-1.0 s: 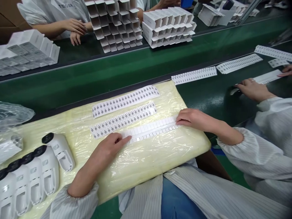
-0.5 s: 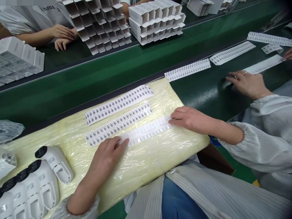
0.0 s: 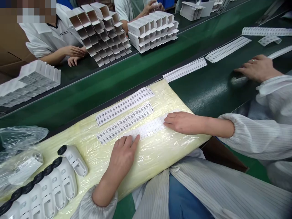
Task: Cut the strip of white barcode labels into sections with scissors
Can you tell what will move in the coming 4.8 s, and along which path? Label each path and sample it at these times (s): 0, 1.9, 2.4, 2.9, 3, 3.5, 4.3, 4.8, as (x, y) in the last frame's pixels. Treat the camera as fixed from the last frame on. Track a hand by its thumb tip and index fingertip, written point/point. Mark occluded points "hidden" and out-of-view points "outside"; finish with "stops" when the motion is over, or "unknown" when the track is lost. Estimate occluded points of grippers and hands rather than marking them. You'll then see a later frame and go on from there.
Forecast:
white barcode label strip: (146, 130) (173, 112) (191, 72) (186, 75) (185, 76) (191, 76) stops
white barcode label strip: (125, 106) (125, 106) (125, 106) (125, 106) (125, 106) (126, 102) (138, 143) (139, 143)
right hand: (171, 125)/(167, 126) (209, 90)/(198, 94) (218, 50)/(213, 53) unknown

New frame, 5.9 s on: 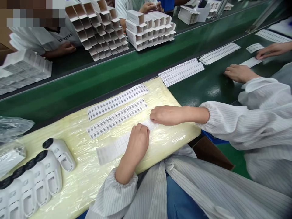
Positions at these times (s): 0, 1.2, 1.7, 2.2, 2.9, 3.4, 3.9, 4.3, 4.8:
white barcode label strip: (127, 141) (125, 139) (120, 145) (113, 149) (124, 140) (126, 139) (102, 162) (108, 145) (123, 126)
left hand: (147, 130)/(148, 134) (129, 144)/(130, 144) (123, 147)/(125, 152) (114, 156)/(116, 160) (100, 163)/(106, 166) (104, 155)/(106, 160) (112, 154)/(112, 156) (107, 152)/(112, 149) (104, 148)/(115, 139)
right hand: (154, 121)/(155, 123) (141, 132)/(144, 134) (132, 141)/(135, 142) (128, 143)/(132, 143) (117, 150)/(120, 151) (113, 150)/(118, 150) (148, 133)/(151, 133) (149, 125)/(152, 126) (155, 117)/(157, 119)

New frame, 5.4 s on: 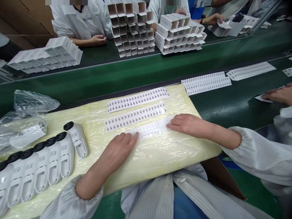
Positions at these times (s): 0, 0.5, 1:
left hand: (124, 143)/(136, 136) (134, 140)/(143, 135) (123, 144)/(134, 139)
right hand: (176, 126)/(167, 127) (164, 131)/(160, 132) (176, 128)/(169, 131)

